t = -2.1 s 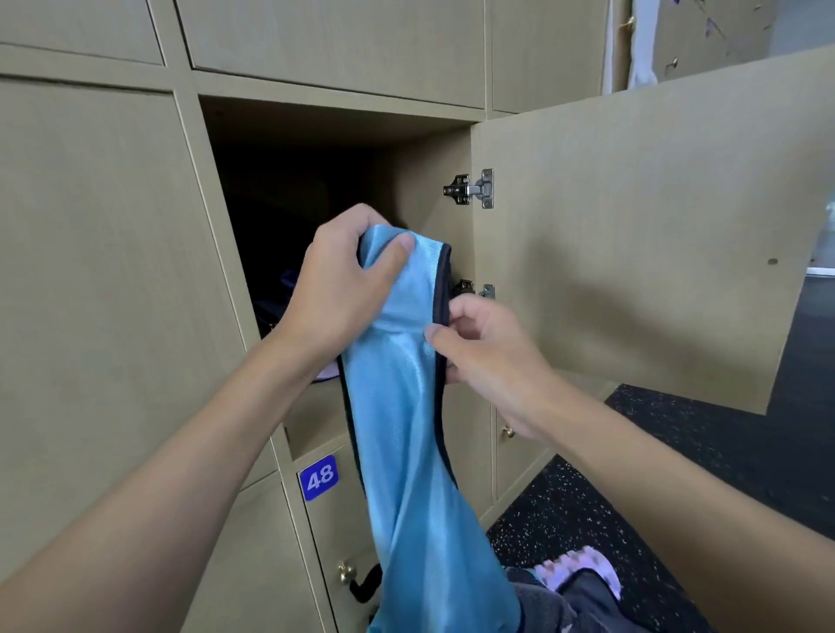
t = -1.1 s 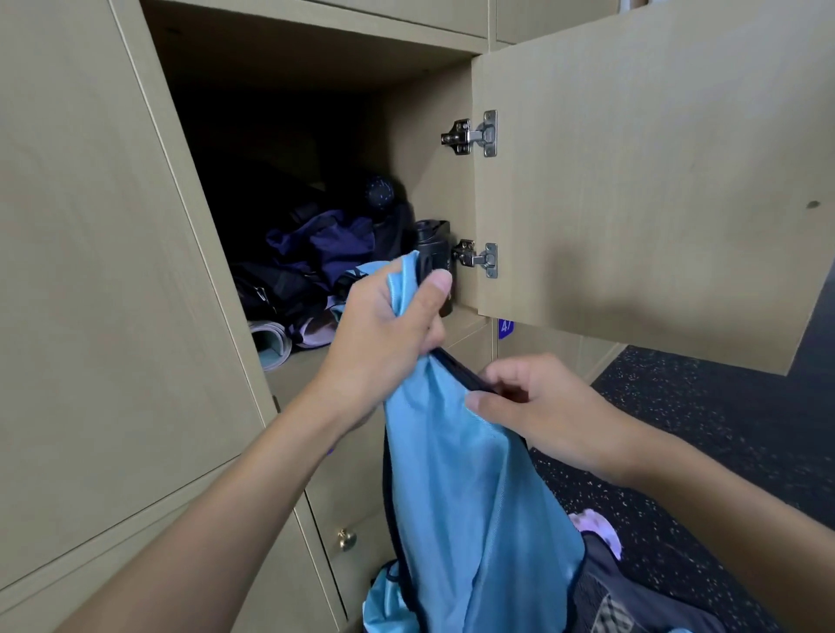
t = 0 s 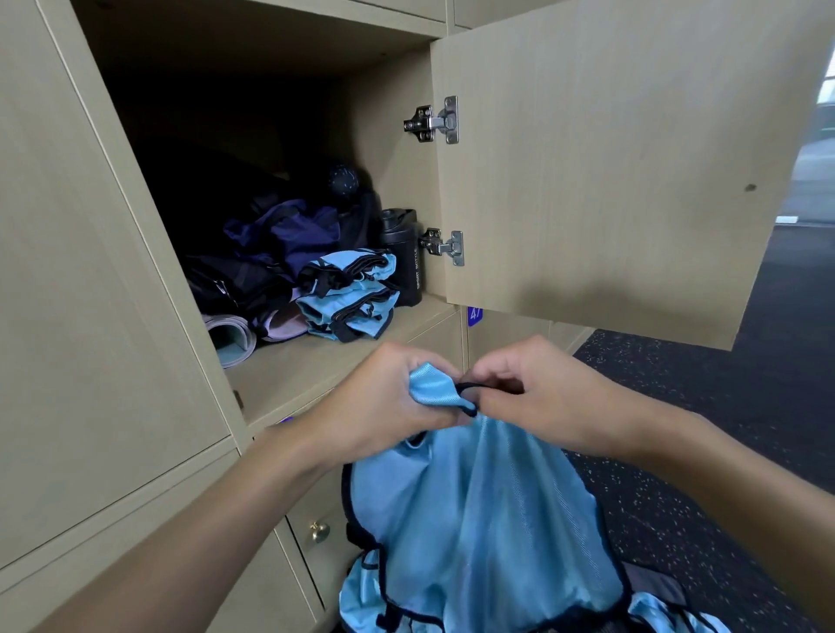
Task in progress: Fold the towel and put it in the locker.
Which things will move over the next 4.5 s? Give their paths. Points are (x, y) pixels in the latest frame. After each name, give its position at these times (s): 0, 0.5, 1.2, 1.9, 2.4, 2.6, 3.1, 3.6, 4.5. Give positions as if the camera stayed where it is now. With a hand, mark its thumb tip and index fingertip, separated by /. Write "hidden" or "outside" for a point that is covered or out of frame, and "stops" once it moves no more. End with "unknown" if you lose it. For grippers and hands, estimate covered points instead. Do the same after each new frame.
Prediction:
light blue sports bib with black trim: (480, 522) (458, 505) (461, 501) (445, 499) (474, 482) (489, 475) (526, 452) (497, 453) (518, 471)
left hand: (469, 417)/(469, 399) (470, 420)/(479, 374) (487, 409)/(469, 407) (465, 346)/(438, 367) (482, 327)/(484, 336) (466, 308)/(457, 306) (492, 357)/(459, 350) (431, 283)/(429, 284) (464, 362)/(417, 263)
right hand: (461, 396)/(462, 413) (479, 401)/(478, 412) (489, 395)/(472, 378) (515, 387)/(480, 360) (475, 361)/(470, 364) (483, 330)/(483, 340) (506, 297)/(517, 315) (497, 307)/(524, 241) (513, 329)/(543, 220)

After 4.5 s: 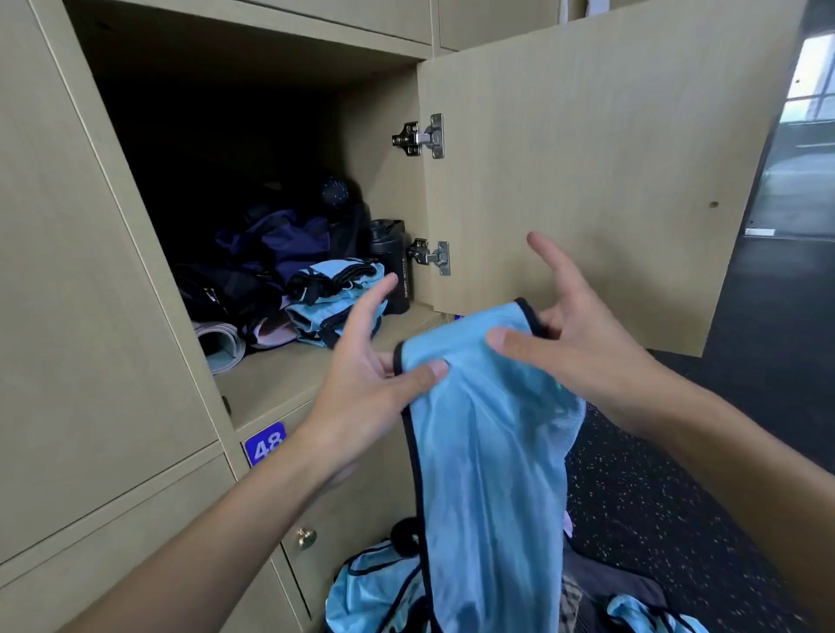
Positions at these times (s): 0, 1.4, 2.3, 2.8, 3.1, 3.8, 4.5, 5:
light blue sports bib with black trim: (493, 470) (476, 473) (445, 459) (481, 477) (459, 473) (505, 477) (455, 484) (480, 448)
left hand: (444, 367)/(400, 274) (435, 337)/(430, 315) (403, 314)/(378, 296) (436, 368)/(387, 295) (419, 352)/(362, 298) (473, 396)/(389, 336) (471, 370)/(371, 293) (425, 365)/(374, 286)
right hand: (490, 336)/(517, 234) (514, 331)/(557, 256) (464, 356)/(504, 256) (476, 351)/(534, 253) (467, 366)/(508, 262) (474, 347)/(534, 258) (434, 391)/(499, 289) (484, 352)/(514, 279)

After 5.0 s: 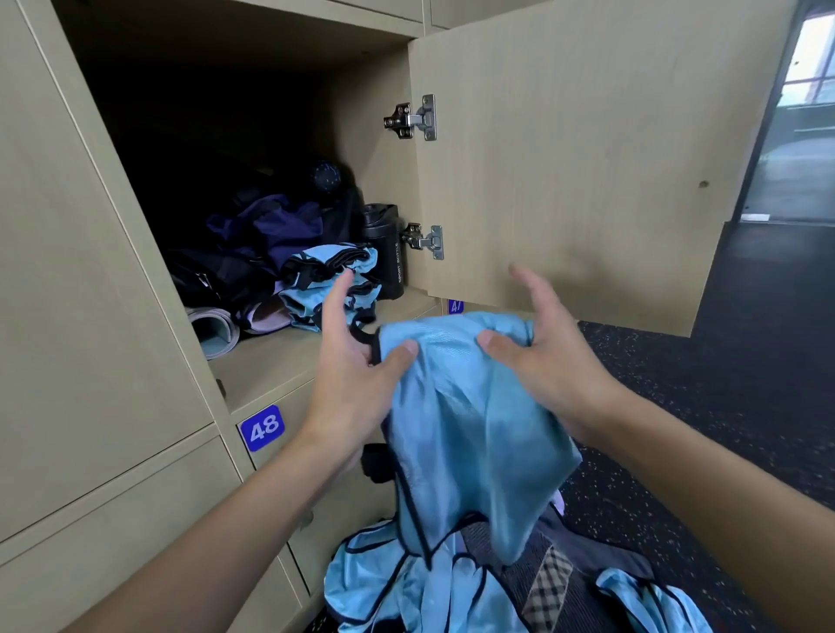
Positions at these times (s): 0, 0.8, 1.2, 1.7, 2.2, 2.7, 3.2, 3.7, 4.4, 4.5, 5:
light blue sports bib with black trim: (470, 424) (436, 415) (452, 442) (440, 413) (455, 439) (453, 474) (437, 437) (475, 430) (474, 403) (471, 408) (462, 389)
left hand: (415, 345)/(363, 266) (381, 344)/(365, 285) (380, 337)/(383, 319) (379, 346)/(374, 345) (390, 343)/(350, 365) (446, 337)/(431, 376) (404, 335)/(418, 317) (460, 375)/(401, 297) (453, 368)/(416, 283) (460, 390)/(431, 295) (431, 343)/(424, 300)
right hand: (474, 331)/(504, 259) (483, 359)/(517, 277) (503, 318)/(508, 291) (501, 332)/(504, 329) (507, 330)/(532, 345) (445, 349)/(450, 374) (439, 373)/(471, 289) (458, 336)/(500, 267) (464, 359)/(459, 304) (464, 360)/(456, 306) (456, 383)/(477, 265)

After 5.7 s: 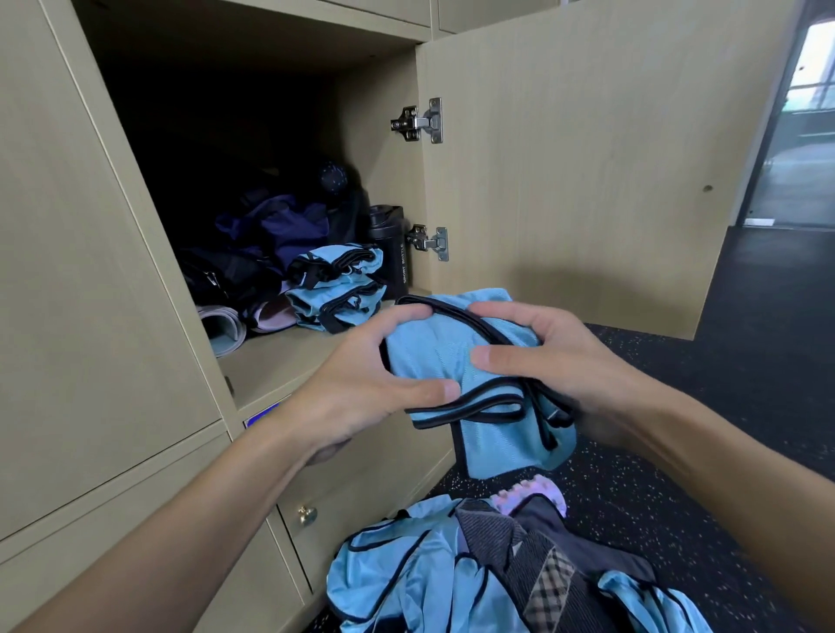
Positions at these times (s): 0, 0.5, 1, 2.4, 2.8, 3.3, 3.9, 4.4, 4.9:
light blue sports bib with black trim: (476, 378) (457, 370) (459, 350) (320, 191) (334, 259) (334, 264) (337, 265) (338, 259) (344, 253)
left hand: (468, 403)/(441, 311) (446, 380)/(426, 308) (440, 353)/(436, 319) (306, 195)/(304, 157) (332, 250)/(322, 211) (334, 251)/(320, 231) (332, 252)/(316, 232) (332, 244)/(316, 218) (335, 238)/(320, 214)
right hand: (467, 361)/(460, 311) (469, 389)/(469, 356) (458, 343)/(468, 287) (333, 183)/(324, 166) (341, 237)/(332, 214) (343, 273)/(339, 243) (346, 271)/(348, 237) (349, 264)/(353, 228) (364, 263)/(367, 234)

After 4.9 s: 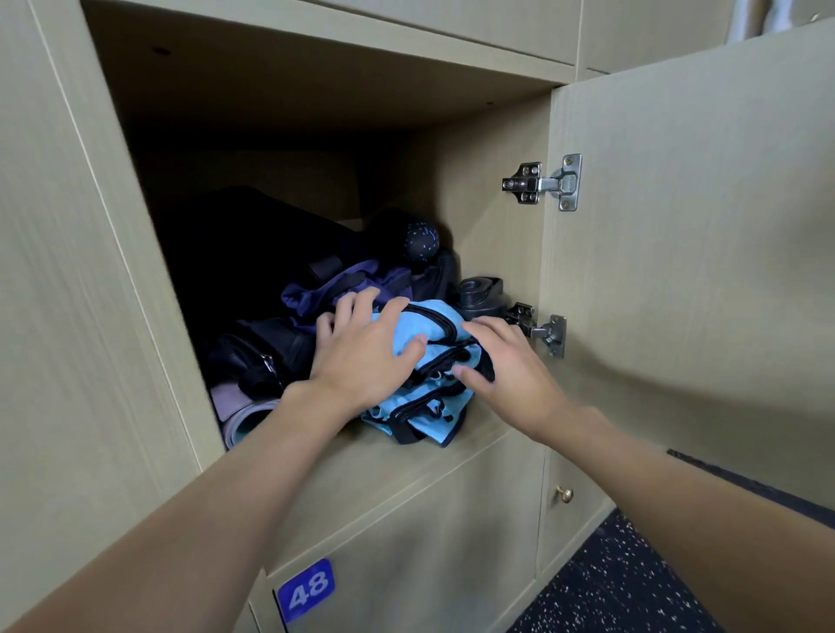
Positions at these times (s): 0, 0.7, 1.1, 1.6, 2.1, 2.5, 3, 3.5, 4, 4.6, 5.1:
light blue sports bib with black trim: (425, 332) (412, 318) stops
left hand: (421, 330)/(404, 294) outside outside outside outside outside outside outside outside outside/(628, 624) outside
right hand: (455, 363)/(461, 321) outside outside outside outside outside outside outside outside outside outside

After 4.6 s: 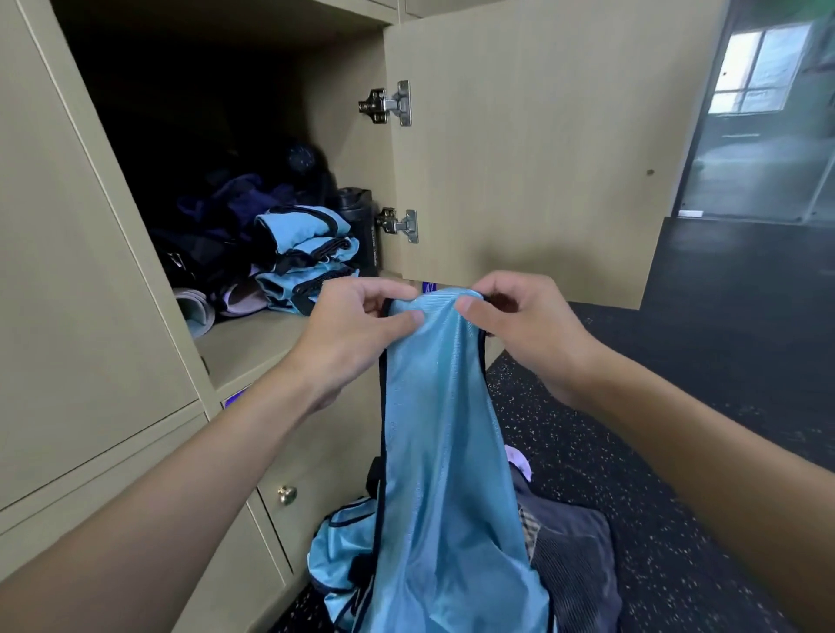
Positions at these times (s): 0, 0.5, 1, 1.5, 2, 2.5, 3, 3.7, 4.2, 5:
light blue sports bib with black trim: (446, 483) (477, 496) (472, 478) (453, 485) (459, 494) (471, 505) (483, 507) (503, 516) (494, 505) (500, 500)
left hand: (422, 313)/(420, 299) (465, 302)/(457, 293) (388, 244)/(393, 269) (404, 275)/(397, 287) (426, 321)/(417, 337) (461, 368)/(454, 386) (475, 365)/(485, 347) (491, 388)/(488, 380) (487, 362)/(483, 325) (513, 343)/(504, 301)
right hand: (459, 298)/(464, 316) (452, 308)/(479, 317) (439, 346)/(463, 350) (453, 363)/(456, 367) (456, 369)/(458, 366) (454, 382)/(459, 379) (465, 388)/(470, 385) (487, 389)/(481, 356) (509, 356)/(509, 339) (519, 330)/(517, 324)

